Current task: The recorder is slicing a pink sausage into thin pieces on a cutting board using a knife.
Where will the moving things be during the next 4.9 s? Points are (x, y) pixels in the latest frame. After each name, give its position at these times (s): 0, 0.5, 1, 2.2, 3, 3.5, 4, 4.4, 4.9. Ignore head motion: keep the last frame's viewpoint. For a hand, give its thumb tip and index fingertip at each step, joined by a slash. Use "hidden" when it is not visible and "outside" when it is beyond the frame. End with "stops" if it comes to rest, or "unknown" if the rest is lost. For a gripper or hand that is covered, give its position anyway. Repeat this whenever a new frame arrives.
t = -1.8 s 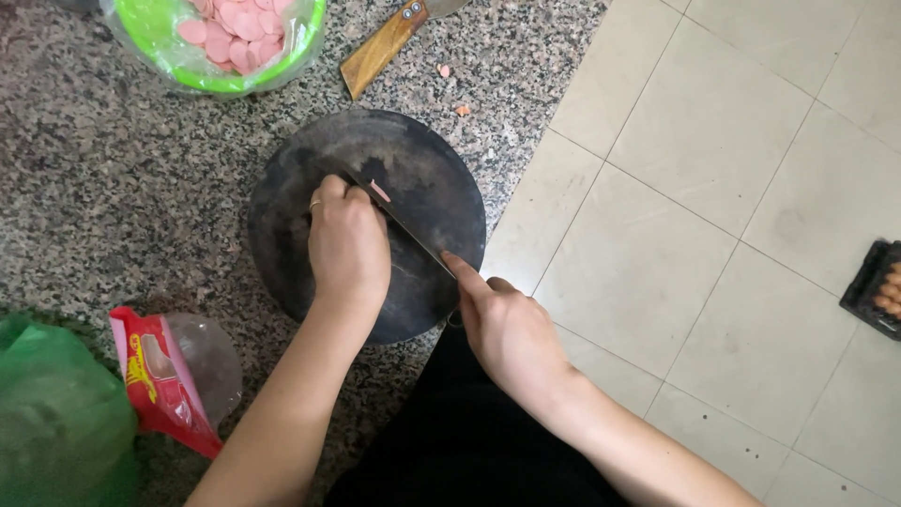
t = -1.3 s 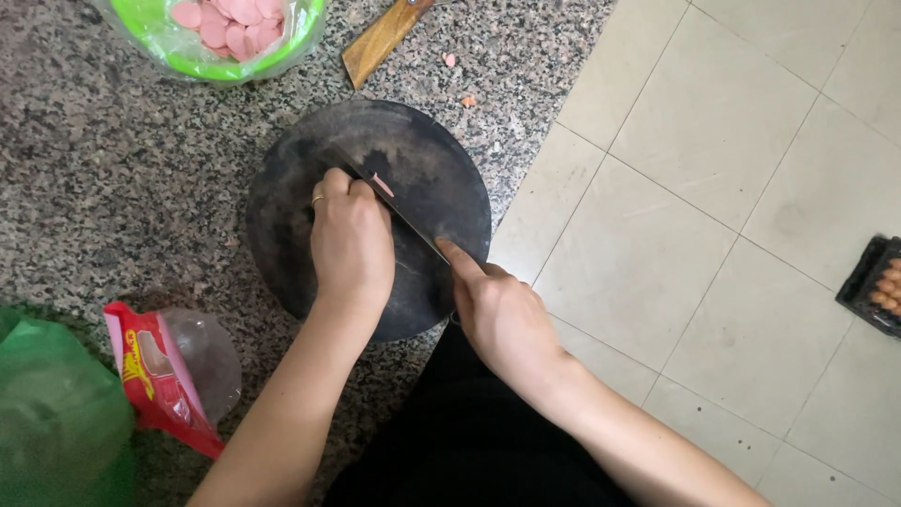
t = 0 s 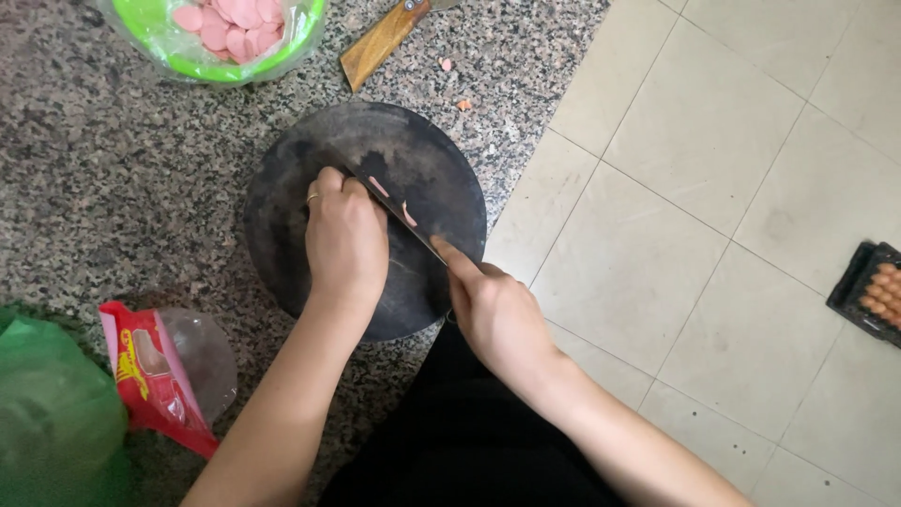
dark-bladed kitchen knife: (403, 223) (397, 220) (372, 182) (372, 182) (383, 195) (383, 199) (397, 212) (369, 183) (405, 223)
left hand: (372, 191)/(360, 207) (369, 190)/(360, 206) (375, 201)/(364, 203) (373, 206)/(362, 204) (373, 204)/(364, 207) (369, 206)/(362, 206) (374, 211)/(363, 209) (368, 201)/(366, 212) (374, 199)/(365, 213)
right hand: (458, 280)/(438, 247) (449, 271)/(430, 240) (420, 240)/(404, 209) (417, 242)/(403, 213) (435, 256)/(415, 226) (437, 265)/(421, 232) (445, 275)/(427, 243) (415, 238)/(403, 206) (466, 291)/(448, 261)

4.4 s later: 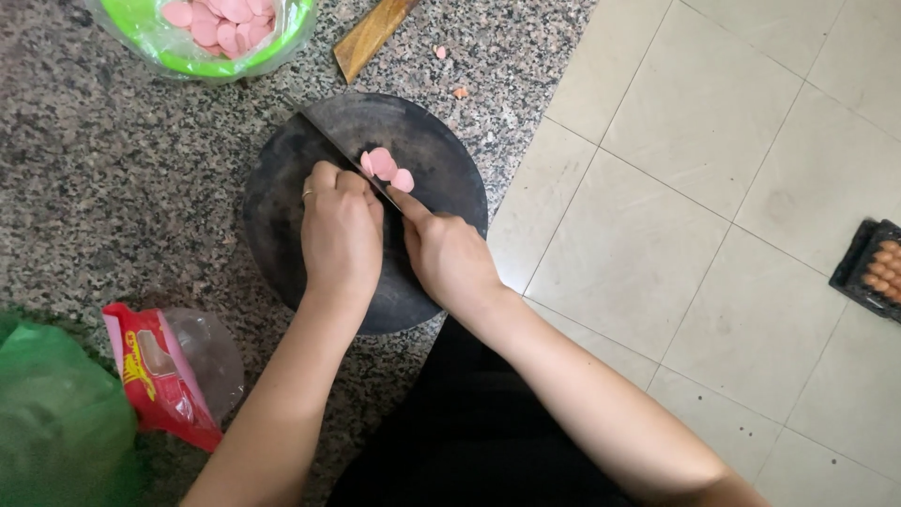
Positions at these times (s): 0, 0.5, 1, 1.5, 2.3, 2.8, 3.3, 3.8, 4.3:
dark-bladed kitchen knife: (363, 173) (401, 213) (373, 181) (386, 198) (359, 169) (391, 205) (382, 196) (360, 171) (392, 207)
right hand: (412, 227)/(398, 196) (464, 278)/(445, 249) (430, 241)/(410, 212) (442, 258)/(425, 226) (412, 230)/(397, 201) (453, 268)/(431, 236) (438, 254)/(421, 226) (410, 228)/(393, 200) (450, 270)/(432, 241)

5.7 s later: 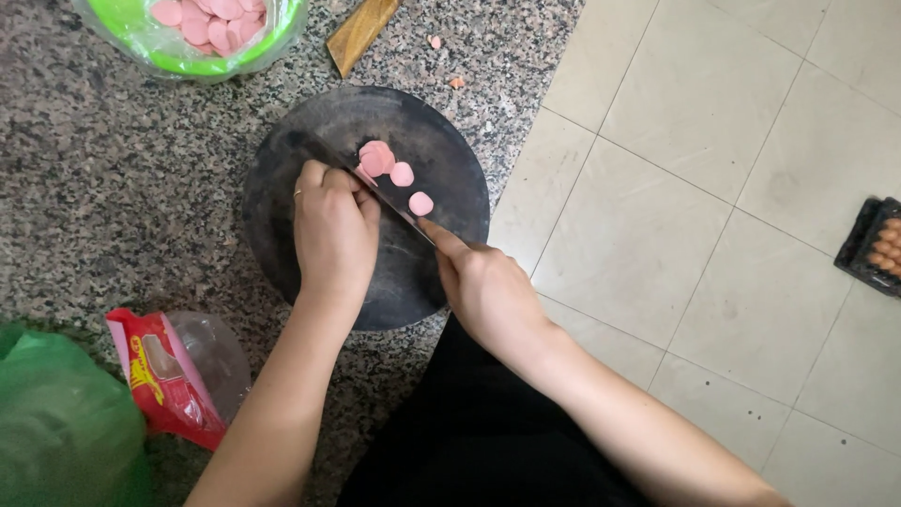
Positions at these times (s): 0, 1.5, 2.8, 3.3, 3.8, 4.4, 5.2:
dark-bladed kitchen knife: (386, 201) (375, 192) (381, 198) (352, 171) (390, 209) (356, 177) (380, 201)
right hand: (443, 259)/(427, 233) (428, 244)/(411, 217) (440, 257)/(423, 230) (400, 215)/(382, 193) (456, 266)/(433, 235) (405, 223)/(384, 197) (447, 262)/(428, 233)

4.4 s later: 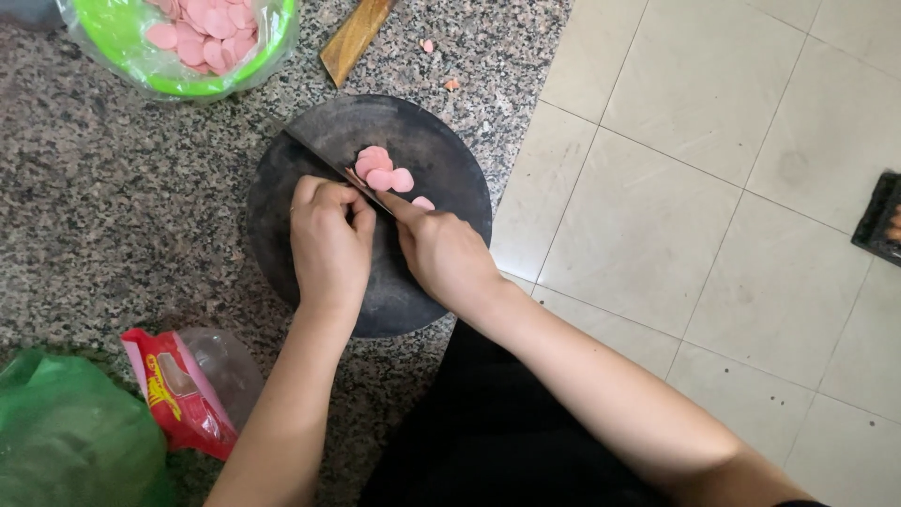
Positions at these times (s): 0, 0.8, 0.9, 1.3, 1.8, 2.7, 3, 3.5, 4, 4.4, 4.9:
dark-bladed kitchen knife: (353, 183) (377, 206) (370, 200) (343, 177) (373, 200) (372, 206) (364, 198) (384, 217) (368, 203) (340, 176) (376, 213)
right hand: (404, 226)/(382, 202) (447, 264)/(427, 235) (438, 259)/(417, 228) (395, 224)/(376, 202) (428, 254)/(411, 229) (435, 263)/(417, 237) (428, 255)/(408, 228) (451, 279)/(433, 251) (436, 259)/(415, 231) (398, 224)/(380, 201) (445, 271)/(424, 245)

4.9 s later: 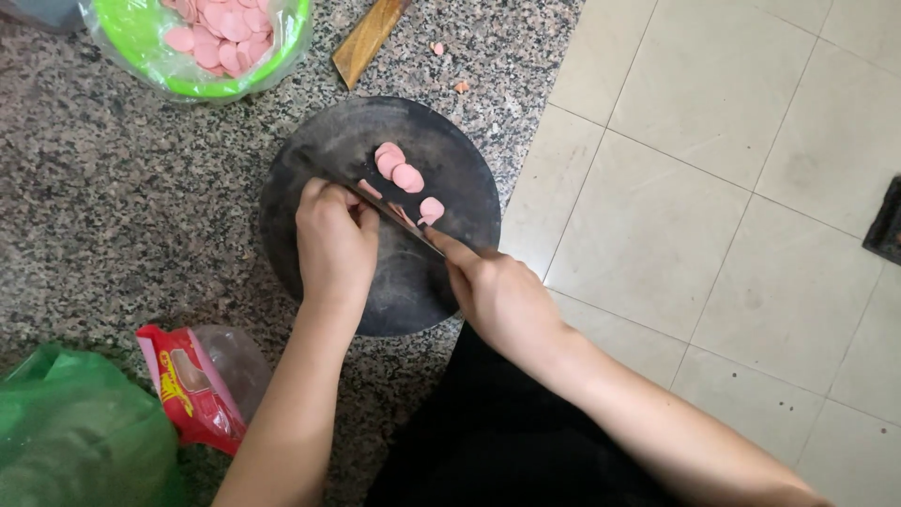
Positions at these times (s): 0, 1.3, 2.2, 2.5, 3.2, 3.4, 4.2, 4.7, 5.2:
dark-bladed kitchen knife: (386, 211) (384, 211) (356, 184) (382, 213) (352, 189) (351, 187) (368, 200) (365, 195) (390, 219)
left hand: (366, 196)/(361, 210) (366, 201)/(365, 211) (364, 211)/(359, 208) stops
right hand: (454, 269)/(433, 243) (449, 271)/(428, 245) (409, 229)/(390, 209) (451, 270)/(428, 241) (411, 233)/(392, 214) (407, 233)/(388, 213) (434, 250)/(410, 225) (427, 248)/(407, 225) (458, 271)/(436, 246)

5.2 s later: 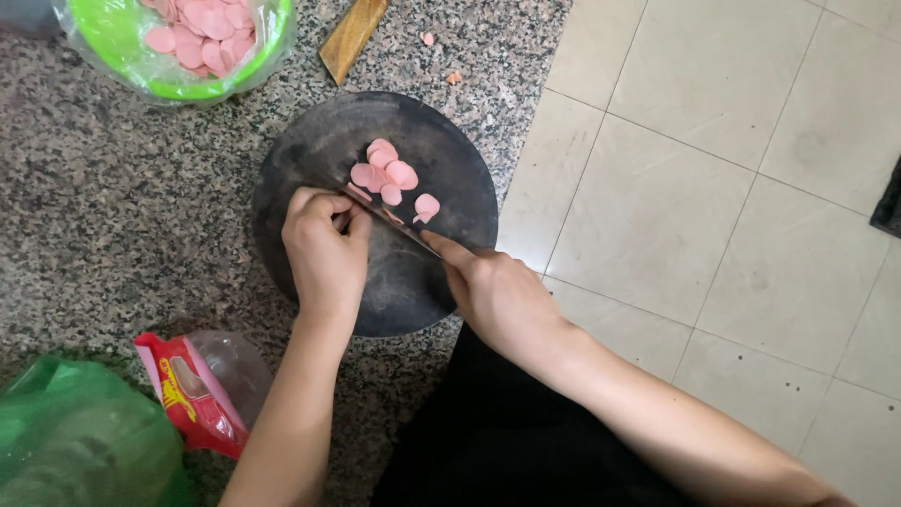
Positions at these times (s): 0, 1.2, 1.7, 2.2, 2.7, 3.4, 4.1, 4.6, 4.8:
dark-bladed kitchen knife: (384, 217) (381, 218) (384, 221) (372, 211) (346, 187) (383, 220) (383, 223) (374, 214) (370, 211)
right hand: (455, 269)/(432, 243) (454, 272)/(430, 245) (454, 273)/(432, 244) (438, 263)/(416, 236) (407, 234)/(386, 210) (454, 274)/(433, 248) (458, 280)/(434, 251) (447, 268)/(426, 241) (442, 265)/(421, 238)

